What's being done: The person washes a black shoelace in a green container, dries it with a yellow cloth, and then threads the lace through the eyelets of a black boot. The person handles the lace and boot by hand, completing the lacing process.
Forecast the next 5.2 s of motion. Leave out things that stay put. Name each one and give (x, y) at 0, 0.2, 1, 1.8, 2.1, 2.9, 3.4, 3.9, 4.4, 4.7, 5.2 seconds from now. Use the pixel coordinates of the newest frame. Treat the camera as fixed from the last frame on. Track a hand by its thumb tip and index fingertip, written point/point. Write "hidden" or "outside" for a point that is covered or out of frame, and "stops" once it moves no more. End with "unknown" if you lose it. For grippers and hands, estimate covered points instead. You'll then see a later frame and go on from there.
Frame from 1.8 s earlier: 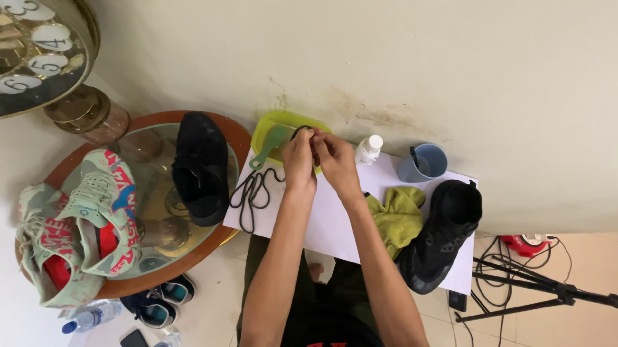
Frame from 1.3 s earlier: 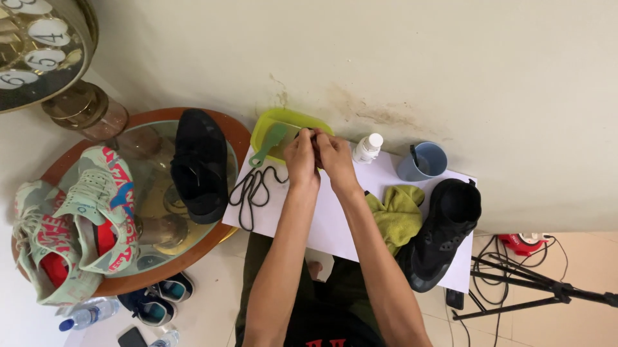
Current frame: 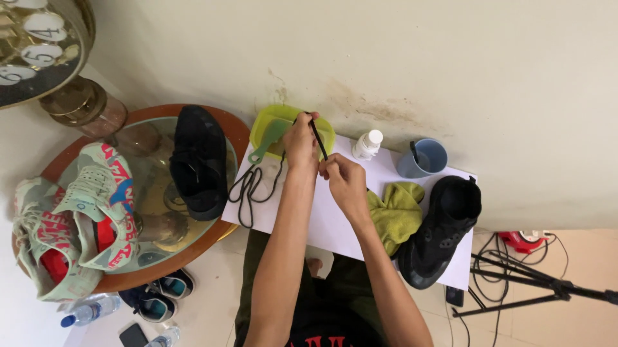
black shoelace: (255, 181) (256, 180) (254, 180) (253, 182) (254, 179) (256, 173) (259, 164) (279, 165) (286, 159) (285, 160) (326, 125)
left hand: (311, 116)/(318, 115) (313, 114)/(321, 115) (312, 114)/(326, 111) (305, 118)/(316, 128) (299, 114)/(312, 122) (307, 121)/(323, 124) (303, 115)/(314, 122) (312, 120)/(319, 127) (311, 113)/(335, 112) (303, 112)/(321, 120) (306, 114)/(324, 121)
right hand: (331, 164)/(320, 173) (331, 135)/(321, 147) (317, 126)/(311, 127) (323, 148)/(312, 153) (325, 160)/(317, 170) (325, 123)/(323, 128) (324, 161)/(320, 166) (361, 135)/(350, 140) (326, 139)/(321, 146) (326, 159)/(326, 175) (348, 124)/(338, 117)

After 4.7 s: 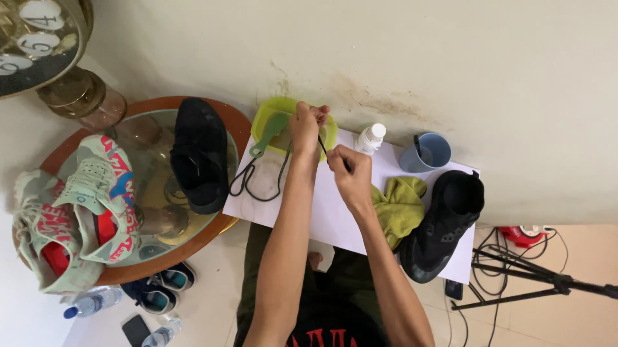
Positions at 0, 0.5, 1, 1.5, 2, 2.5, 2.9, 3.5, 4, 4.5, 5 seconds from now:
black shoelace: (288, 154) (331, 118) (335, 143) (340, 142) (333, 139) (325, 161) (342, 102) (329, 149) (339, 98) (340, 145) (346, 132)
left hand: (307, 105)/(325, 114) (310, 107)/(328, 114) (320, 108)/(339, 113) (303, 100)/(323, 107) (317, 105)/(335, 116) (295, 106)/(318, 113) (311, 102)/(330, 109) (312, 108)/(328, 116) (309, 111)/(326, 120) (317, 110)/(330, 119) (315, 107)/(330, 116)
right hand: (330, 153)/(330, 170) (355, 117)/(344, 110) (329, 134)/(329, 143) (352, 139)/(340, 151) (328, 134)/(327, 139) (330, 171)/(336, 191) (333, 121)/(338, 102) (335, 153)/(339, 170) (336, 119)/(333, 95) (330, 136)/(335, 151) (354, 133)/(341, 135)

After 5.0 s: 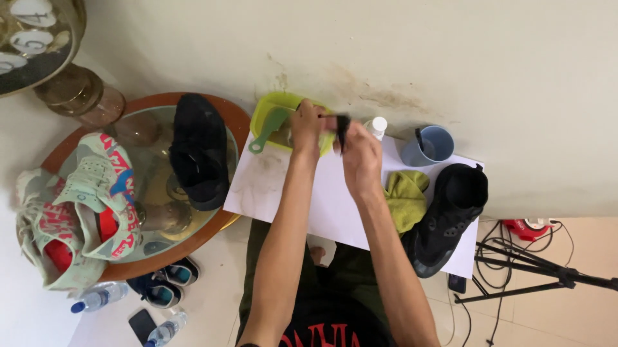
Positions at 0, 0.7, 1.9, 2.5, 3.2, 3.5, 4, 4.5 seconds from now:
black shoelace: (342, 125) (328, 131) (341, 105) (327, 144) (358, 141) (397, 145) (404, 157) (414, 165)
yellow cloth with black trim: (406, 199) (406, 199) (406, 199) (406, 199) (406, 199) (406, 199) (397, 226) (415, 214)
left hand: (310, 99)/(326, 109) (313, 110)/(328, 118) (300, 103)/(313, 110) (303, 101)/(321, 111) (311, 97)/(322, 93) (384, 147)/(392, 146) (398, 180)/(397, 183) (396, 201)/(401, 185)
right hand: (348, 126)/(334, 128) (321, 124)/(324, 130) (333, 121)/(329, 101) (317, 139)/(323, 150) (366, 131)/(358, 148) (413, 132)/(402, 158) (419, 145)/(408, 175) (428, 155)/(418, 178)

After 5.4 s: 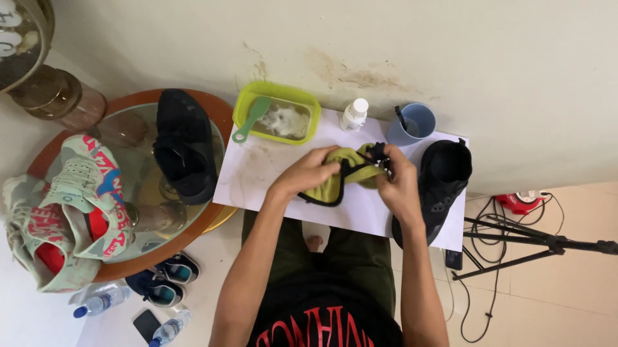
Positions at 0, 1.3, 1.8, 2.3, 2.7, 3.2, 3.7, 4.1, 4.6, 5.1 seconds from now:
black shoelace: (378, 154) (376, 197) (348, 157) (300, 167) (284, 164) (251, 143) (254, 146) (274, 156) (280, 160) (321, 164)
yellow cloth with black trim: (340, 173) (337, 185) (325, 187) (276, 179) (263, 179) (249, 184) (249, 184) (252, 176) (253, 181) (280, 190)
left hand: (339, 176)/(352, 161) (333, 186)/(338, 183) (302, 170)/(299, 170) (245, 148)/(241, 147) (251, 169)/(245, 154) (227, 169)/(233, 153) (251, 166)/(237, 144) (259, 157)/(243, 139) (261, 172)/(240, 149) (298, 179)/(275, 154)
right hand: (381, 176)/(371, 154) (362, 211)/(369, 199) (337, 180)/(348, 161) (296, 191)/(297, 180) (282, 186)/(278, 178) (252, 168)/(246, 154) (260, 166)/(249, 156) (275, 171)/(271, 166) (278, 171)/(277, 169) (320, 176)/(319, 170)

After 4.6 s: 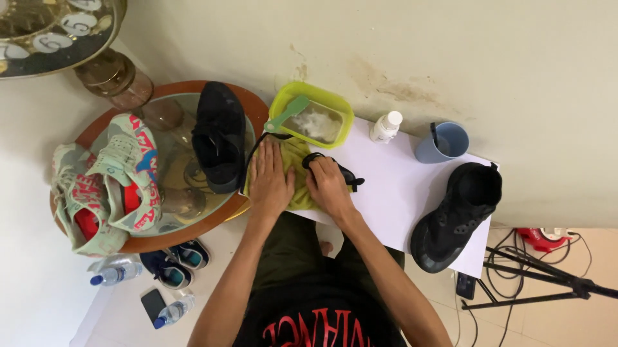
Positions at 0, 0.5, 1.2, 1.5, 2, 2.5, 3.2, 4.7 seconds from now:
black shoelace: (313, 160) (353, 169) (370, 187) (324, 181) (318, 170) (360, 187) (382, 187) (390, 188)
yellow cloth with black trim: (295, 175) (323, 185) (353, 186) (306, 178) (303, 167) (342, 175) (364, 175) (381, 169)
left hand: (292, 169)/(276, 145) (327, 181)/(308, 154) (350, 191)/(353, 161) (300, 181)/(290, 151) (303, 167)/(293, 138) (345, 186)/(345, 156) (368, 181)/(375, 161) (384, 175)/(400, 152)
right hand: (309, 171)/(309, 169) (350, 180)/(351, 174) (360, 191)/(364, 192) (314, 191)/(318, 188) (308, 183)/(312, 183) (354, 196)/(357, 198) (378, 192)/(376, 199) (382, 194)/(380, 201)

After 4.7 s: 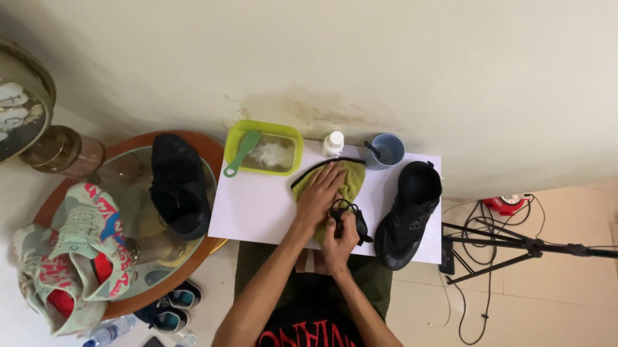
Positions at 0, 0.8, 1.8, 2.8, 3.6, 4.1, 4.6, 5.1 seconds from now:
black shoelace: (341, 209) (355, 211) (346, 202) (321, 209) (322, 204) (304, 205) stops
yellow cloth with black trim: (330, 193) (334, 208) (349, 176) stops
black laceless boot: (409, 214) (409, 214) (409, 214) (409, 214) (409, 214) (409, 218) (394, 215) (341, 224)
left hand: (338, 193)/(347, 171) (335, 222)/(346, 193) (339, 193)/(345, 193) (282, 192)/(285, 188) (326, 210)/(313, 180) (362, 206)/(373, 201) (383, 206)/(398, 206) (309, 197)/(321, 194)
right hand: (335, 216)/(335, 222) (353, 218)/(348, 222) (348, 211)/(339, 211) (352, 210)/(353, 204) (334, 205)/(329, 191) (404, 197)/(405, 184) (404, 208)/(407, 208) (372, 215)/(364, 217)

